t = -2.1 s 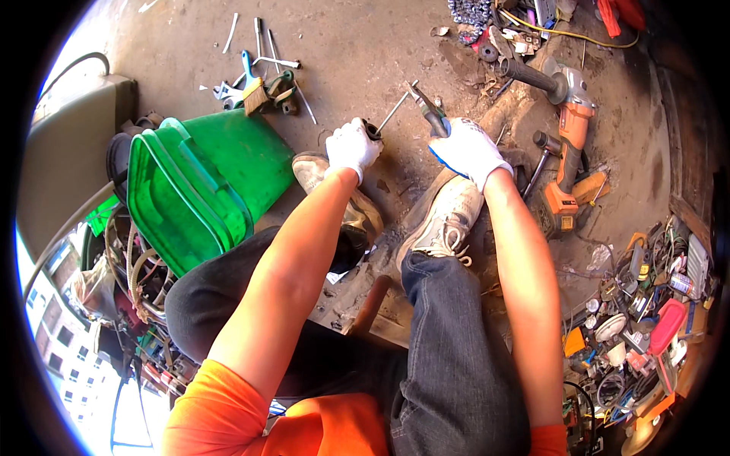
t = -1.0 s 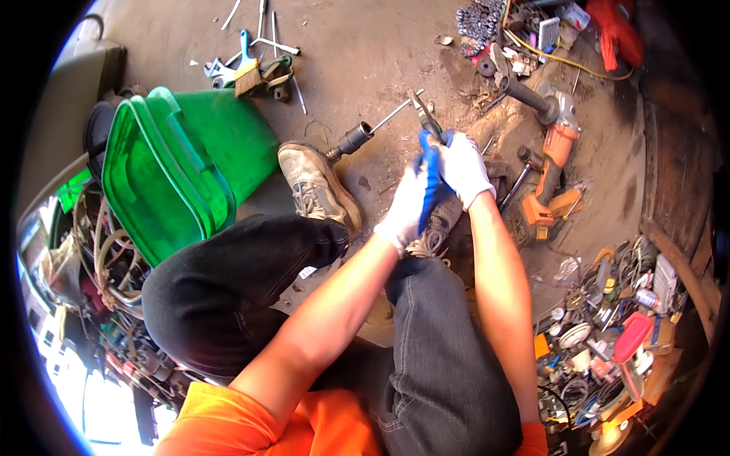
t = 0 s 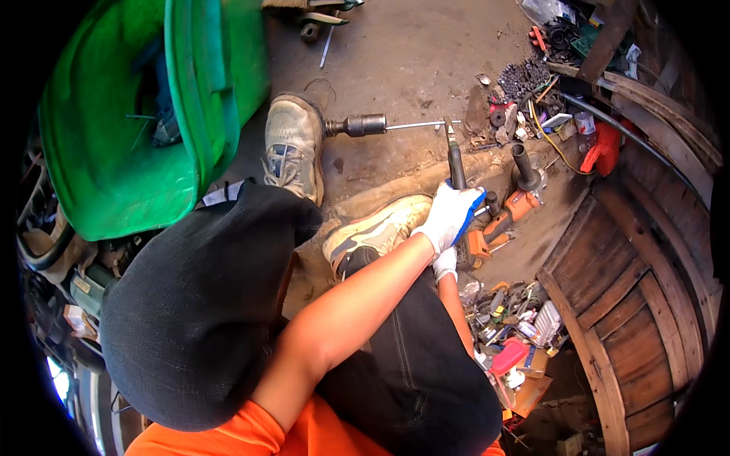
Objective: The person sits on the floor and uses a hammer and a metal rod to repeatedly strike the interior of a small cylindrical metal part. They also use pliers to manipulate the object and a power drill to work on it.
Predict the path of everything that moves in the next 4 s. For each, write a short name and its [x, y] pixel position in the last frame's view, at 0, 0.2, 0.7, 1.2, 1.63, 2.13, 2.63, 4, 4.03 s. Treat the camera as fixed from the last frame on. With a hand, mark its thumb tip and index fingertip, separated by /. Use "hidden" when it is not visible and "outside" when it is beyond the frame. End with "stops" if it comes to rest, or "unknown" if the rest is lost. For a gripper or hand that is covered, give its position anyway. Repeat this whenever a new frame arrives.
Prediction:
thin metal rod: [420, 124] [421, 131] [428, 139] [435, 157] [436, 148] [428, 153] [443, 167] [453, 180] [451, 179]
green-handled pliers: [455, 162] [455, 170] [459, 177] [459, 195] [461, 189] [452, 193] [464, 212] [470, 226] [468, 222]
wooden-handled hammer: hidden [484, 252] [466, 53] [473, 145] [446, 24] outside [468, 125] [540, 216] [541, 200]
left hand: [478, 184]/[469, 192] [473, 200]/[459, 195] [475, 215]/[453, 201] [469, 234]/[447, 214] [471, 230]/[453, 213] [457, 226]/[436, 207] [464, 251]/[450, 230] [465, 267]/[452, 243] [464, 266]/[452, 241]
right hand: [428, 242]/[437, 237] [474, 254]/[477, 256] [495, 57]/[491, 49] [477, 143]/[483, 142] [485, 58]/[487, 30] [550, 35]/[541, 2] [501, 130]/[500, 129] [565, 225]/[565, 218] [570, 213]/[568, 200]

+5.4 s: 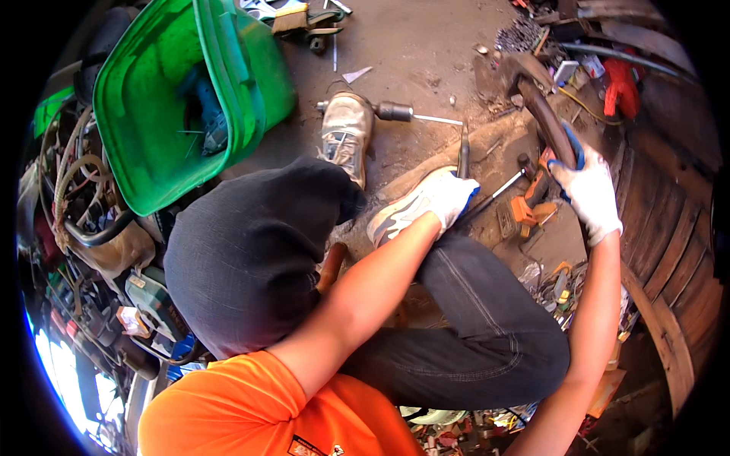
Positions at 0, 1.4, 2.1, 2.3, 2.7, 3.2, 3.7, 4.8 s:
cylindrical metal part with spring: [379, 111] [379, 111] [379, 111] [379, 111] [379, 111] [379, 111] [395, 114] [470, 128]
thin metal rod: [438, 120] [455, 133] [508, 148] [502, 138] [457, 88] [511, 143] [515, 152] [496, 179]
green-handled pliers: [464, 156] [465, 159] [516, 185] [511, 181] [497, 146] [531, 205] [529, 213] [504, 203]
wooden-handled hammer: [550, 123] outside [566, 46] [610, 130] [500, 257] hidden hidden hidden
left hand: [478, 184]/[472, 191] [483, 210]/[465, 190] [502, 243]/[495, 212] [503, 232]/[497, 209] [482, 183]/[472, 169] [497, 239]/[488, 209] [400, 129]/[403, 115] [475, 166]/[473, 144]
right hand: [554, 167]/[563, 132] outside [594, 115]/[593, 73] [601, 190]/[609, 169] [472, 289]/[472, 282] [492, 246]/[482, 231] [493, 215]/[487, 203] [483, 233]/[482, 220]

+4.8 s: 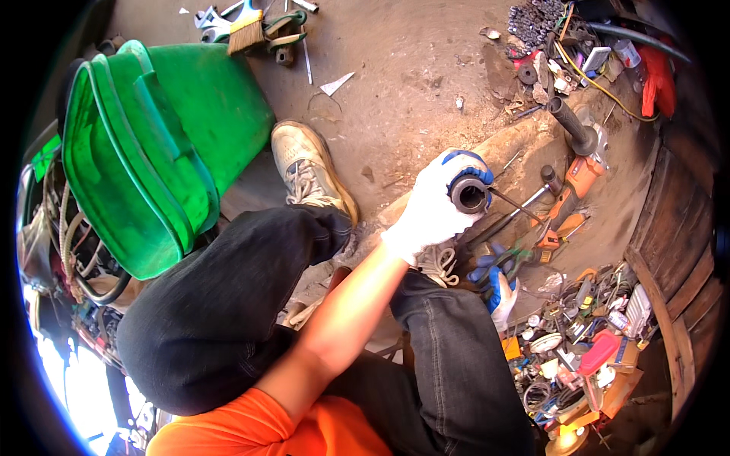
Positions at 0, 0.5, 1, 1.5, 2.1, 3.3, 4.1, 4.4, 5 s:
cylindrical metal part with spring: [469, 195] [459, 192] [419, 163] [417, 170] [460, 181] [455, 185] stops
thin metal rod: [513, 203] [518, 194] [506, 186] [506, 186] [506, 186] [492, 162] [529, 195] [568, 206] [578, 179]
green-handled pliers: [517, 253] [512, 252] [503, 245] [502, 241] [495, 223] [496, 193] stops
left hand: [484, 206]/[483, 178] [484, 207]/[480, 181] [431, 110]/[424, 115] [428, 129]/[429, 140] [477, 207]/[474, 174] [481, 223]/[480, 183] [479, 214]/[476, 182] [478, 210]/[475, 178] [477, 212]/[473, 177]
right hand: [496, 266]/[497, 247] [496, 259]/[494, 244] [492, 256]/[489, 241] [492, 253]/[488, 238] [486, 229]/[488, 232] [511, 189]/[520, 182] [545, 192]/[544, 180] [551, 198]/[551, 187] [573, 219]/[579, 204]

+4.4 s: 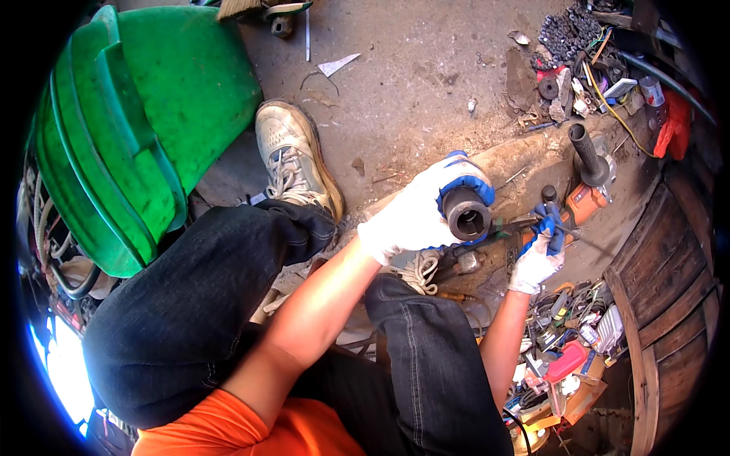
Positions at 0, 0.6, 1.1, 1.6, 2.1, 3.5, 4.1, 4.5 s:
cylindrical metal part with spring: [467, 214] [463, 212] [442, 188] [451, 192] [460, 196] [464, 196] [453, 194] [455, 196]
thin metal rod: [565, 231] [582, 210] [553, 252] [520, 275] [515, 265] [510, 255] [502, 249] [488, 248]
left hand: [480, 233]/[483, 198] [478, 234]/[481, 197] [460, 212]/[461, 176] [463, 213]/[465, 179] [468, 217]/[474, 184] stops
right hand: [549, 220]/[550, 207] [569, 249]/[577, 233] [586, 341]/[587, 302] [551, 326]/[557, 295] [529, 290]/[542, 269] [524, 280]/[539, 261] [492, 280]/[516, 250] [480, 288]/[501, 255]

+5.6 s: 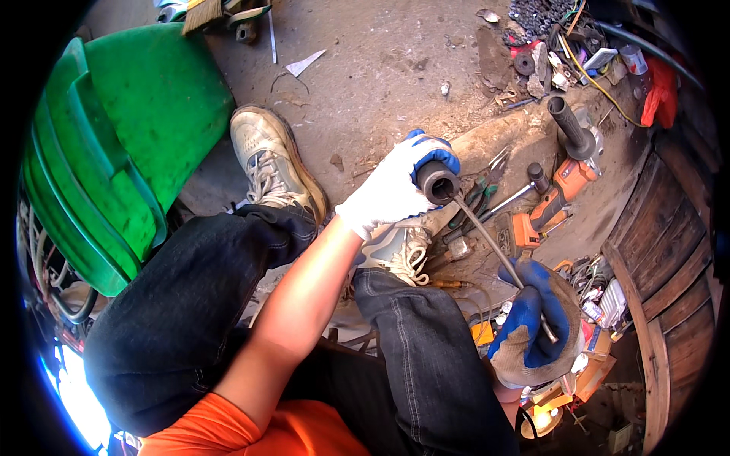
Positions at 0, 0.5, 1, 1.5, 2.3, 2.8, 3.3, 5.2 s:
cylindrical metal part with spring: [438, 182] [445, 185] [449, 189] [451, 189] [458, 192] [455, 90] [455, 75] [463, 103]
thin metal rod: [503, 260] [496, 253] [485, 239] [492, 240] [502, 227] [499, 128] [485, 50] [515, 130]
left hand: [448, 203]/[450, 166] [448, 202]/[455, 171] [448, 206]/[456, 175] [447, 208]/[459, 177] [459, 212]/[481, 175] [473, 98]/[482, 79] [476, 98]/[482, 65] [465, 115]/[465, 85]
right hand: [518, 299]/[530, 271] [497, 288]/[516, 259] [497, 269]/[514, 237] [508, 266]/[518, 239] [519, 243]/[523, 218] [569, 277]/[564, 257] [426, 268]/[431, 260] [575, 436]/[620, 416]

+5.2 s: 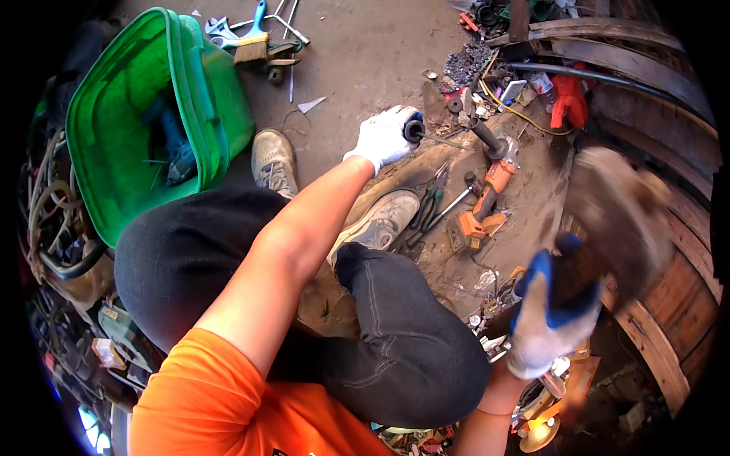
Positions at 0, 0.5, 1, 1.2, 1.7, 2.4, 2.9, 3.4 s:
cylindrical metal part with spring: [413, 130] [416, 136] [411, 131] [412, 133] [406, 138] [410, 179] [403, 154] [359, 96]
thin metal rod: [447, 142] [452, 157] [443, 142] [445, 146] [444, 152] [444, 208] [418, 126] [398, 75]
wooden-handled hammer: [582, 268] [565, 239] [532, 230] [591, 291] [485, 250] [430, 265] [420, 263] [432, 258]
left hand: [414, 137]/[414, 119] [415, 145]/[417, 127] [413, 138]/[414, 121] [414, 138]/[414, 121] [411, 149]/[411, 130] [417, 195]/[418, 174] [418, 166]/[396, 146] [373, 105]/[361, 86]
right hand: [540, 261]/[566, 239] [534, 246]/[554, 232] [509, 240]/[524, 231] [555, 255]/[567, 240] [458, 264]/[466, 253] [414, 292]/[418, 284] [411, 290]/[413, 281] [417, 279]/[418, 269]

